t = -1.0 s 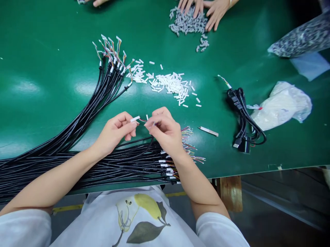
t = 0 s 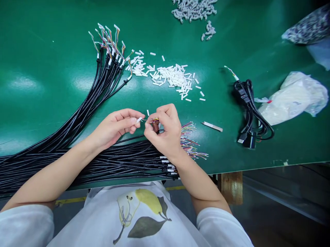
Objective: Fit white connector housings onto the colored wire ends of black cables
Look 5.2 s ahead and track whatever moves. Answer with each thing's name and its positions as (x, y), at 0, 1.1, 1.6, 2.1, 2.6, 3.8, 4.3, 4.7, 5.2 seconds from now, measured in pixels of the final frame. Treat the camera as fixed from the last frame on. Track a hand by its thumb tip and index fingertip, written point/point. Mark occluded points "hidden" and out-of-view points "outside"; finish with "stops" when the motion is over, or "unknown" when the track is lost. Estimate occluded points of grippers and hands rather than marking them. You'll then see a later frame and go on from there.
black cable with colored wire ends: (152, 137) (154, 137) (155, 132) (154, 133) (157, 142) (151, 137) (158, 137) stops
left hand: (141, 121)/(142, 118) (144, 124)/(143, 120) (137, 117)/(136, 117) (135, 117)/(135, 117) (141, 121)/(141, 116) (142, 126)/(137, 126) (141, 128)/(139, 120) (143, 127)/(139, 121) (144, 127)/(140, 122)
right hand: (149, 123)/(148, 125) (149, 122)/(147, 125) (158, 108)/(153, 113) (158, 107)/(156, 111) (146, 120)/(150, 128) (144, 123)/(143, 126) (149, 124)/(147, 127) (151, 126)/(148, 128) (151, 126)/(147, 128)

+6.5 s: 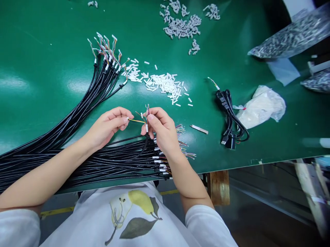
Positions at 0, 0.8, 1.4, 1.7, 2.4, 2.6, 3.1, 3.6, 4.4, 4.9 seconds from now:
black cable with colored wire ends: (147, 137) (149, 144) (149, 140) (149, 140) (147, 138) (148, 140) (147, 141) (146, 140) (148, 137) (148, 141)
white connector housing: (127, 119) (136, 125) (132, 122) (132, 122) (129, 118) (130, 119) (130, 119) (130, 120) (133, 113) (130, 122)
left hand: (131, 121)/(131, 119) (134, 125)/(135, 125) (134, 123)/(131, 123) (134, 122)/(130, 124) (133, 119)/(133, 119) (135, 120)/(134, 120) (135, 120)/(134, 119) (136, 121)/(135, 120) (137, 131)/(135, 119) (134, 128)/(136, 118)
right hand: (147, 114)/(145, 117) (137, 124)/(142, 129) (150, 113)/(145, 119) (143, 119)/(142, 122) (150, 114)/(152, 116) (145, 120)/(149, 122) (145, 125)/(149, 126) (146, 126)/(149, 127) (150, 113)/(147, 116) (136, 129)/(135, 130)

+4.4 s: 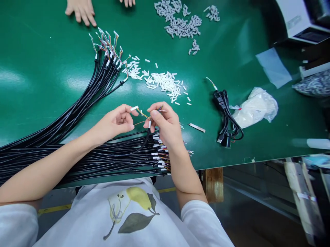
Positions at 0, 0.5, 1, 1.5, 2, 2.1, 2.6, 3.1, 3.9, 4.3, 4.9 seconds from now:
black cable with colored wire ends: (148, 132) (148, 136) (151, 136) (149, 132) (148, 138) (149, 137) (149, 135) (148, 136) (144, 123) (143, 129) (143, 124)
white connector housing: (135, 108) (131, 117) (135, 120) (135, 118) (136, 124) (135, 123) (136, 121) (135, 122) (128, 110) (124, 107) (127, 109)
left hand: (137, 126)/(136, 115) (135, 123)/(137, 114) (138, 121)/(138, 119) (138, 122)/(137, 121) (138, 123)/(138, 122) (138, 124)/(137, 122) (139, 125)/(138, 121) (138, 124)/(138, 123) (132, 117)/(129, 112) (128, 110)/(128, 105) (127, 106)/(126, 110)
right hand: (151, 109)/(147, 112) (137, 125)/(136, 125) (143, 124)/(141, 126) (142, 123)/(140, 125) (142, 122)/(138, 124) (142, 122)/(139, 124) (144, 122)/(140, 125) (142, 124)/(138, 127) unknown

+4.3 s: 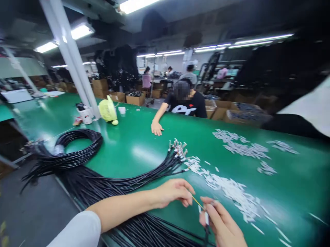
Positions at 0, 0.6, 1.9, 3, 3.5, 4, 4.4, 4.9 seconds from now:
black cable with colored wire ends: (207, 229) (207, 223) (203, 217) (210, 236) (212, 230) (213, 231) (210, 230) (210, 231)
white connector housing: (191, 195) (191, 197) (189, 193) (193, 207) (196, 204) (197, 205) stops
left hand: (196, 199)/(193, 194) (193, 195)/(190, 198) (194, 188)/(186, 195) (198, 205)/(192, 205) (199, 207)/(194, 204) (200, 208)/(196, 206) (200, 211)/(194, 207) (201, 212)/(193, 209)

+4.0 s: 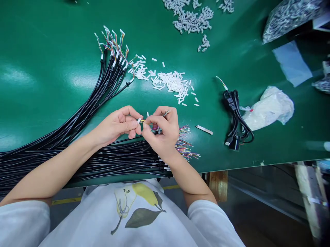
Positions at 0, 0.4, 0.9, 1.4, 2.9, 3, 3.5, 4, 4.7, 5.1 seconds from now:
black cable with colored wire ends: (156, 134) (153, 135) (153, 135) (153, 127) (155, 133) (156, 133) (155, 133) (156, 132) (151, 130) (157, 118)
white connector housing: (139, 121) (138, 123) (138, 124) (133, 113) (139, 116) (139, 115) (140, 120) (140, 121) (135, 113) (152, 92)
left hand: (142, 123)/(139, 121) (142, 127)/(138, 123) (143, 128)/(137, 125) (138, 115)/(136, 112) (140, 118)/(141, 111) (141, 118)/(141, 113) (141, 121)/(140, 116) (144, 122)/(139, 120) (132, 111)/(132, 105) (148, 133)/(146, 134)
right hand: (148, 123)/(145, 125) (145, 124)/(142, 126) (144, 126)/(142, 127) (152, 113)/(152, 112) (146, 122)/(144, 125) (146, 122)/(144, 126) (148, 122)/(145, 124) (147, 122)/(144, 125) (147, 110)/(148, 111) (177, 104)/(176, 96)

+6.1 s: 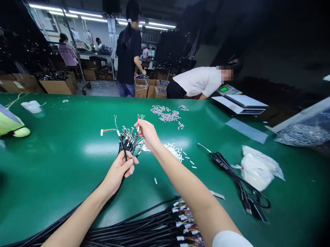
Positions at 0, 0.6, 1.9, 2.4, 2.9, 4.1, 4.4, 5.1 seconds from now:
black cable with colored wire ends: (122, 142) (120, 152) hidden hidden hidden hidden hidden hidden
black cable with colored wire ends: (136, 137) (137, 149) (140, 145) (141, 143) (141, 143) (140, 145) (139, 142) (165, 166)
black cable with colored wire ends: (136, 141) (139, 150) (166, 170) (162, 165) (162, 164) (161, 165) (162, 165) (183, 211)
left hand: (137, 158)/(131, 158) (138, 166)/(141, 166) (161, 86)/(162, 80) (145, 127)/(143, 127) (144, 128)/(143, 128) (145, 126)/(140, 130) (138, 122)/(137, 125) (164, 228)/(165, 229)
right hand: (138, 120)/(135, 127) (135, 124)/(133, 127) (142, 128)/(138, 131) (142, 129)/(142, 135) (142, 130)/(142, 135) (139, 129)/(139, 134) (137, 127)/(137, 132) (171, 148)/(166, 152)

